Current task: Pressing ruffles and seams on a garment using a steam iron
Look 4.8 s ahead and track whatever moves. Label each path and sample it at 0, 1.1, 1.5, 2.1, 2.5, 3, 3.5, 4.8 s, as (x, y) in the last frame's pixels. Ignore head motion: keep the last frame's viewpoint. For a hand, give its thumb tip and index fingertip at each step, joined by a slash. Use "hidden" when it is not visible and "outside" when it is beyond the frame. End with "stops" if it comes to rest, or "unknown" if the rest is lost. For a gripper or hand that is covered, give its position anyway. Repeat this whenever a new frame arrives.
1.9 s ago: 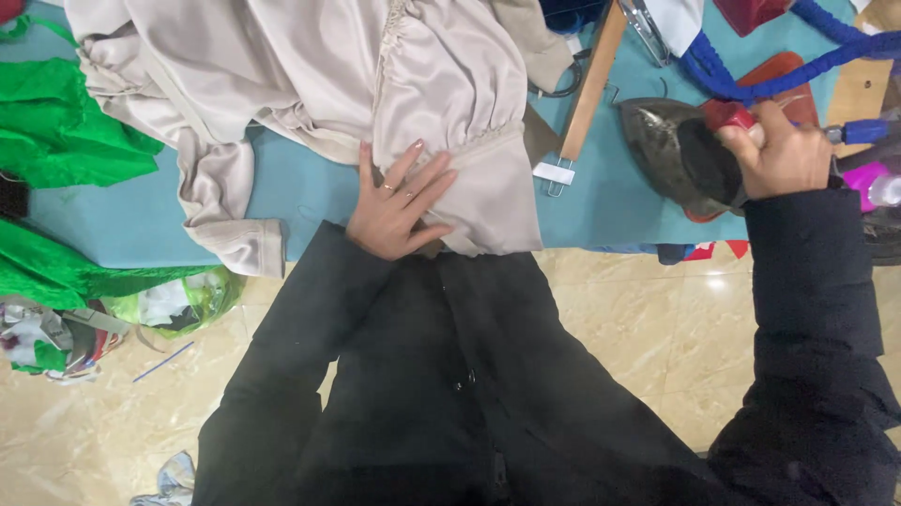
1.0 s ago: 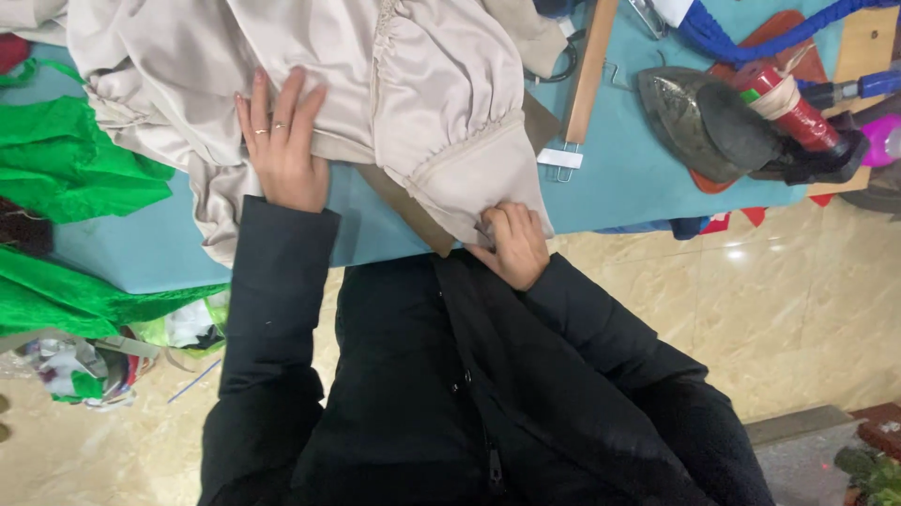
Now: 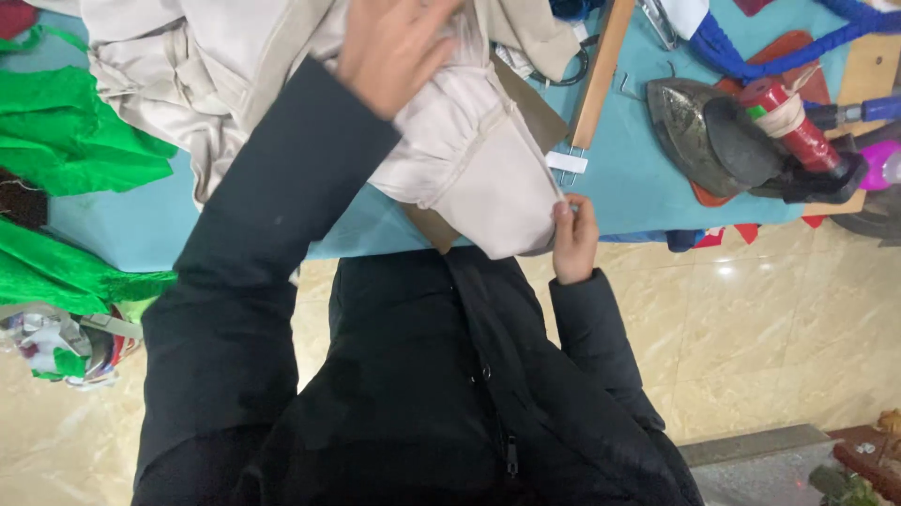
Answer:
pale beige ruffled satin garment: (359, 91) (409, 82) (418, 80) (442, 104) (444, 114) (445, 121) (452, 110) (441, 109)
steam iron with red handle: (749, 136) (749, 136) (749, 136) (749, 136) (749, 136) (749, 136) (749, 136) (579, 140)
left hand: (435, 36)/outside (393, 9)/outside (415, 143)/(389, 138) (460, 187)/(446, 175) (453, 188)/(449, 194) (522, 203)/(501, 168) (526, 184)/(506, 143) (467, 155)/(467, 145)
right hand: (563, 206)/(559, 206) (559, 104)/(564, 83) (537, 181)/(554, 185) (516, 144)/(506, 110) (498, 164)/(491, 139) (487, 144)/(498, 121) (723, 104)/(767, 54) (588, 167)/(594, 122)

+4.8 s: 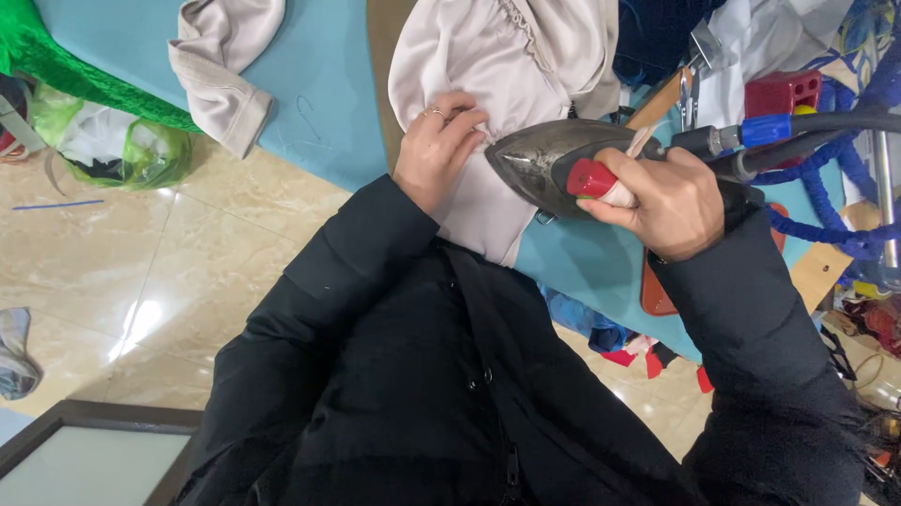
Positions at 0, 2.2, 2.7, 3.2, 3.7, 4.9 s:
pale beige ruffled satin garment: (479, 70) (489, 59) (493, 66) (494, 63) (499, 76) (495, 55)
steam iron with red handle: (584, 169) (542, 174) (537, 164) (529, 147) (622, 193) (503, 141)
left hand: (478, 129)/(483, 119) (480, 10)/(475, 8) (465, 45)/(498, 43) (465, 41)/(498, 43) (489, 78)/(495, 42) (485, 27)/(498, 39)
right hand: (579, 199)/(605, 162) (529, 212)/(563, 170) (522, 207)/(561, 166) (518, 181)/(561, 145) (613, 217)/(653, 190) (483, 186)/(531, 150)

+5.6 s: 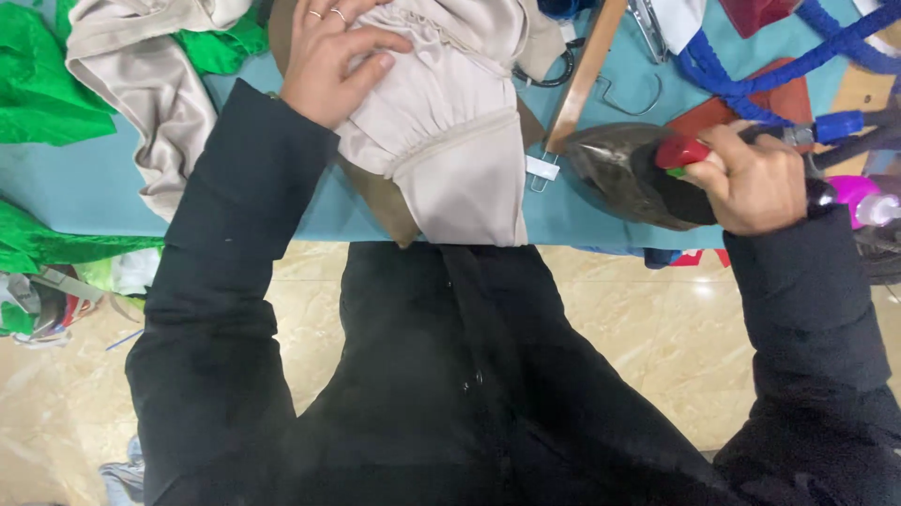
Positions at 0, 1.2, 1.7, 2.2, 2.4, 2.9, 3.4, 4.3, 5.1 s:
pale beige ruffled satin garment: (429, 84) (402, 77) (399, 72) (382, 32) (385, 31) (375, 44) (365, 47) (372, 51) (342, 64)
steam iron with red handle: (669, 171) (703, 174) stops
left hand: (389, 54)/(407, 46) (394, 68)/(390, 65) (374, 101)/(381, 95) (479, 121)/(504, 112) (467, 122)/(473, 122) (439, 216)/(492, 171) (435, 192)/(471, 129) (400, 99)/(423, 73) (328, 55)/(339, 49)
right hand: (685, 167)/(707, 143) (465, 230)/(492, 220) (517, 238)/(529, 232) (493, 172)/(507, 161) (488, 161)/(522, 127) (461, 177)/(505, 136) (460, 176)/(510, 125) (456, 227)/(479, 220) (525, 270)/(521, 265)

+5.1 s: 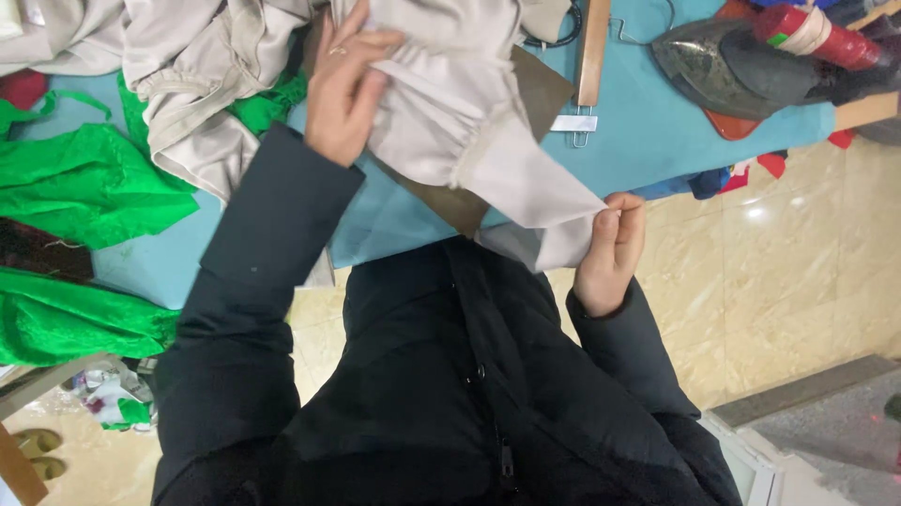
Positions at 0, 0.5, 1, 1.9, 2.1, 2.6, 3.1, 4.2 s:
pale beige ruffled satin garment: (394, 77) (336, 86) (373, 77) (371, 93) (371, 98) (374, 103) (369, 104) (376, 106)
left hand: (380, 74)/(384, 67) (317, 34)/(305, 6) unknown
right hand: (608, 214)/(601, 212) (540, 190)/(532, 201) (574, 162)/(573, 163) (525, 130)/(531, 125) (528, 112)/(525, 101) (503, 90)/(501, 91) (441, 134)/(461, 121) (506, 176)/(508, 105)

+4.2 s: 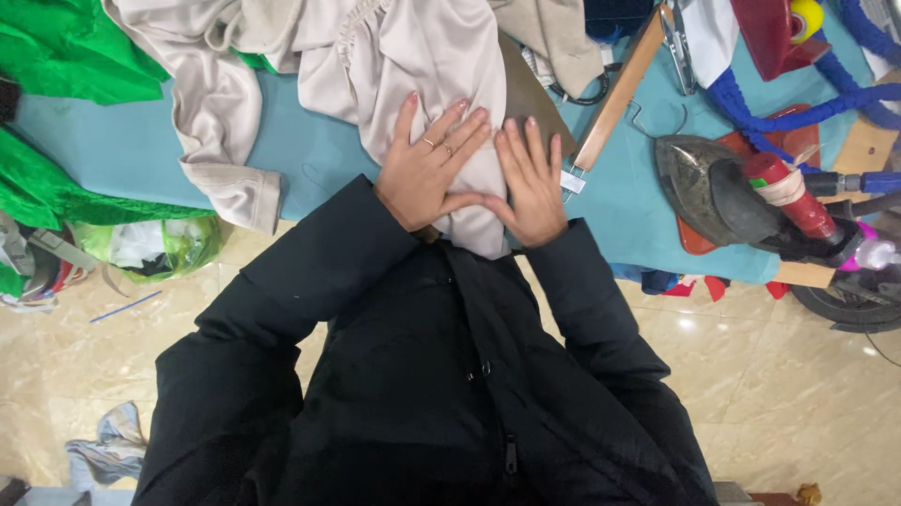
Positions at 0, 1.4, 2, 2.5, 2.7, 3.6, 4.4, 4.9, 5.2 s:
pale beige ruffled satin garment: (380, 77) (374, 90) (371, 85) (374, 80) (372, 74) (369, 71) (373, 71) (374, 57) (391, 73)
steam iron with red handle: (753, 197) (485, 173) (466, 173) (477, 165) (485, 167) (549, 156) (743, 188) (754, 194) (754, 194)
left hand: (493, 203)/(493, 125) (404, 163)/(376, 165) (380, 153)/(375, 166) (374, 157)/(370, 170) (374, 157)/(369, 173) (376, 156)/(371, 167) (492, 207)/(517, 127) (497, 192)/(520, 114) (392, 42)/outside
right hand: (478, 199)/(505, 134) (506, 194)/(534, 158) (480, 199)/(513, 160) (485, 193)/(530, 148) (492, 187)/(534, 151) (542, 176)/(585, 145) (785, 156)/(793, 160) (730, 182)/(784, 144) (465, 254)/(491, 227)

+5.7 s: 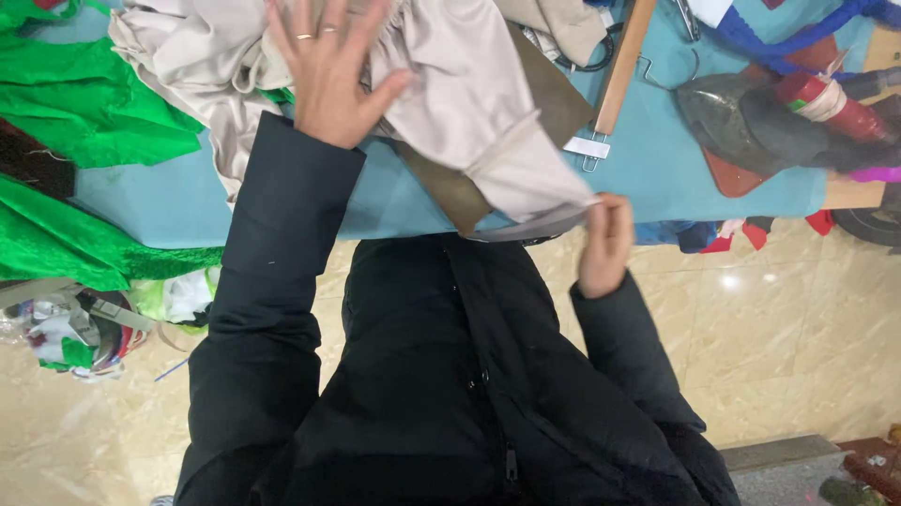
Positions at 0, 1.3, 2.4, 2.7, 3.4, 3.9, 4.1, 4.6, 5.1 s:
pale beige ruffled satin garment: (401, 77) (433, 23) (352, 84) (356, 83) (386, 52) (369, 55) (360, 59) (356, 66) (356, 68)
metal thread snips: (686, 18) (686, 18) (686, 18) (686, 18) (686, 18) outside outside (512, 84) (509, 88)
left hand: (414, 79)/outside outside (394, 143)/(386, 135) (394, 142)/(383, 132) (518, 109)/(523, 103) (491, 83)/(489, 89) (488, 74)/(484, 85) stops
right hand: (598, 207)/(593, 206) (627, 195)/(625, 182) (486, 79)/(505, 67) (516, 69)/(517, 74) (552, 106)/(545, 108) (676, 1)/outside (664, 4)/(656, 14) (525, 88)/(527, 74) (514, 96)/(529, 80)

